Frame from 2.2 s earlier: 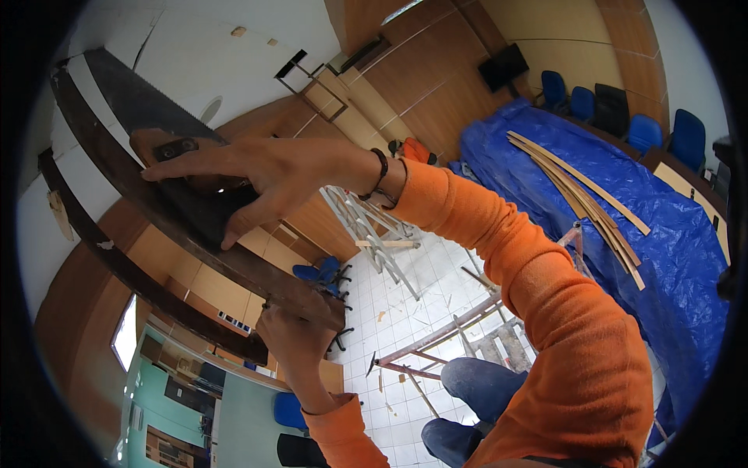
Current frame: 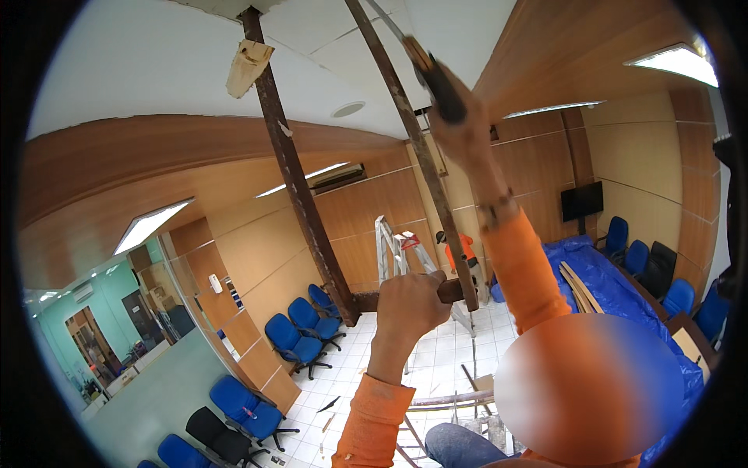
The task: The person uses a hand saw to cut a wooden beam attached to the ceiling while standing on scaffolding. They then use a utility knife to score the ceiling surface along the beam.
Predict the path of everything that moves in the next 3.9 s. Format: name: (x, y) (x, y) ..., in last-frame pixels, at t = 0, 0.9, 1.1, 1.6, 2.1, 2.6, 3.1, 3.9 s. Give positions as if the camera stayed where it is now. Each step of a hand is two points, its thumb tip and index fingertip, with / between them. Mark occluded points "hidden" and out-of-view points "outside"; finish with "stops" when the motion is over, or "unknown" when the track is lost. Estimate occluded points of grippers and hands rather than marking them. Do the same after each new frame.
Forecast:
hand saw with wooden and black handle: (404, 41) (414, 70) (407, 53) (423, 102) (420, 97) (424, 109) (413, 102) (433, 119)
left hand: (439, 303)/(435, 291) (441, 299)/(437, 288) (436, 300)/(433, 292) (439, 302)/(432, 297) (437, 304)/(433, 297) (435, 307)/(430, 301) stops
right hand: (436, 116)/(442, 68) (442, 147)/(451, 94) (442, 147)/(450, 94) (446, 183)/(458, 136) (442, 185)/(455, 148) (443, 167)/(452, 134) (443, 172)/(450, 140) (456, 191)/(461, 162)

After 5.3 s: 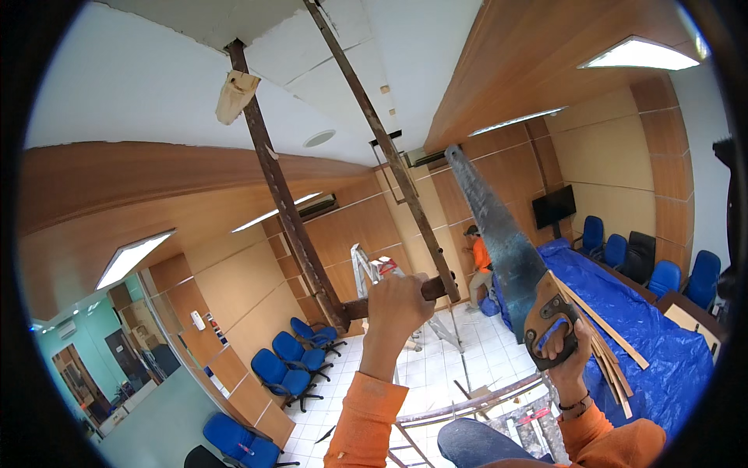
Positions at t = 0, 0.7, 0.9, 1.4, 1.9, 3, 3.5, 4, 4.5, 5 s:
hand saw with wooden and black handle: (514, 260) (544, 266) (540, 232) (508, 238) (511, 212) (492, 152) (440, 132) (424, 107) (385, 96) (379, 56)
left hand: (423, 299)/(420, 292) (426, 295)/(423, 286) (431, 300)/(419, 287) (439, 284)/(421, 253) (568, 365)/(533, 292) (468, 289)/(446, 221) (422, 317)/(394, 293) (402, 307)/(391, 301) (403, 304)/(394, 296) (399, 304)/(394, 296)
right hand: (581, 321)/(557, 318) (569, 369)/(581, 314) (607, 352)/(606, 295) (589, 312)/(581, 324) (572, 292)/(569, 311) (524, 259)/(556, 206) (474, 254)/(507, 196) (453, 245)/(493, 163) (418, 212)/(433, 138) (373, 145)/(397, 57)

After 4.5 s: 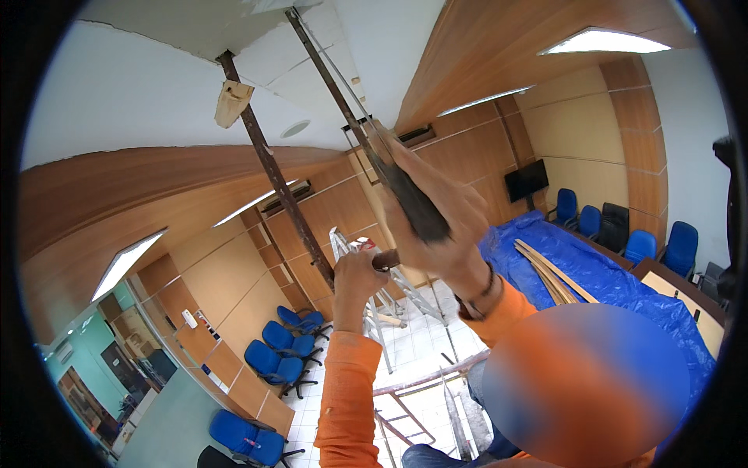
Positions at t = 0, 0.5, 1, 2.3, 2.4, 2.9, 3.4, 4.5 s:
hand saw with wooden and black handle: (365, 115) (362, 95) (331, 63) (343, 55) (338, 47) (369, 54) outside outside
right hand: (390, 189)/(396, 142) (359, 149)/(373, 99) (343, 126)/(352, 80) (348, 119)/(362, 61) (356, 121)/(370, 60) (380, 120)/(401, 50) (347, 27)/outside outside

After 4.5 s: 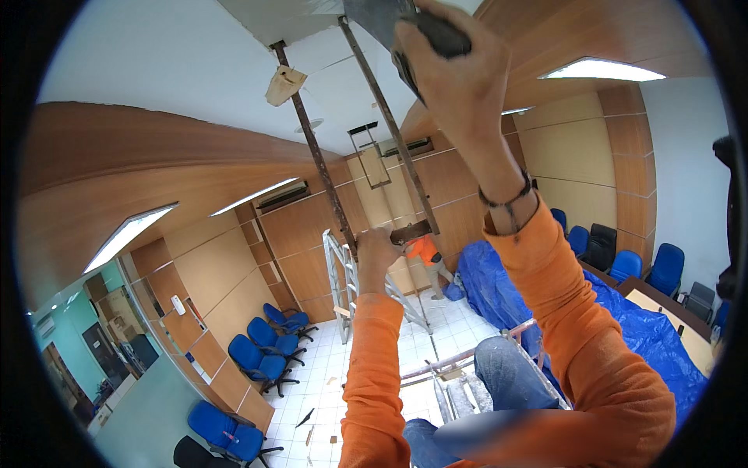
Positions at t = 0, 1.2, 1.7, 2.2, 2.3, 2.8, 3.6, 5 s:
hand saw with wooden and black handle: (386, 18) (514, 260) (493, 253) (440, 252) (439, 252) (429, 242) (416, 143) (385, 118)
left hand: (395, 244)/(391, 237) (393, 250)/(387, 243) (390, 256)/(382, 248) (379, 267)/(366, 244) (390, 273)/(368, 259) (448, 254)/(448, 262) (452, 244)/(431, 227) (402, 193)/(387, 187)
right hand: (406, 25)/(413, 16) (532, 288)/(538, 275) (527, 281)/(526, 270) (505, 281)/(495, 274) (502, 283)/(493, 276) (486, 277)/(484, 272) (429, 186)/(434, 165) (397, 156)/(398, 143)

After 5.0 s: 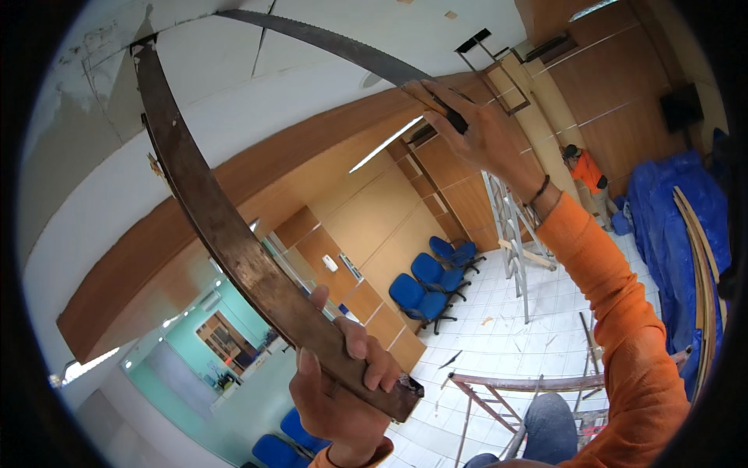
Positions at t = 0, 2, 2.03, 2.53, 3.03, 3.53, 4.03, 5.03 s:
hand saw with wooden and black handle: (380, 64) (350, 65) (351, 66) (359, 59) (312, 40) (337, 65) (364, 67) (356, 48)
left hand: (283, 351)/(319, 289) (327, 319)/(343, 279) (329, 318)/(344, 279) (325, 321)/(342, 280) (320, 325)/(341, 285) (322, 322)/(344, 281) stops
right hand: (435, 127)/(437, 95) (393, 113)/(398, 77) (397, 118)/(402, 80) (408, 110)/(412, 74) (363, 84)/(367, 53) (382, 116)/(376, 71) (429, 105)/(420, 71) (421, 99)/(414, 63)

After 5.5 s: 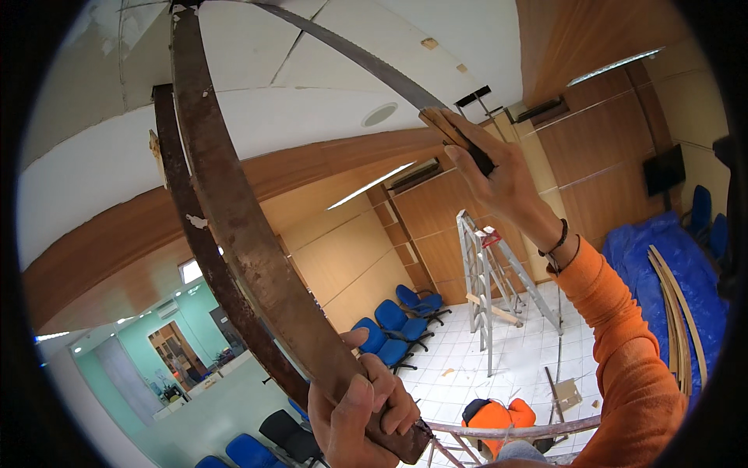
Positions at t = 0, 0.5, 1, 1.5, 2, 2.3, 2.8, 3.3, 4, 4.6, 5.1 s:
hand saw with wooden and black handle: (397, 82) (395, 87) (350, 57) (372, 68) (417, 93) (385, 75) (350, 52) (363, 55) (403, 85) (426, 89) (363, 53)
left hand: (341, 378)/(357, 322) (339, 384)/(348, 330) (347, 382)/(355, 334) (351, 376)/(357, 331) (353, 385)/(358, 332) (353, 383)/(356, 330) (366, 379)/(359, 330) (372, 372)/(358, 326) (369, 370)/(359, 323) (374, 375)/(363, 322) (367, 375)/(370, 323)
right hand: (454, 157)/(454, 114) (466, 173)/(462, 122) (410, 136)/(398, 82) (443, 154)/(430, 105) (466, 151)/(463, 114) (443, 148)/(432, 106) (416, 127)/(403, 82) (428, 123)/(413, 76) (463, 148)/(453, 110) (473, 147)/(465, 108) (435, 118)/(420, 73)

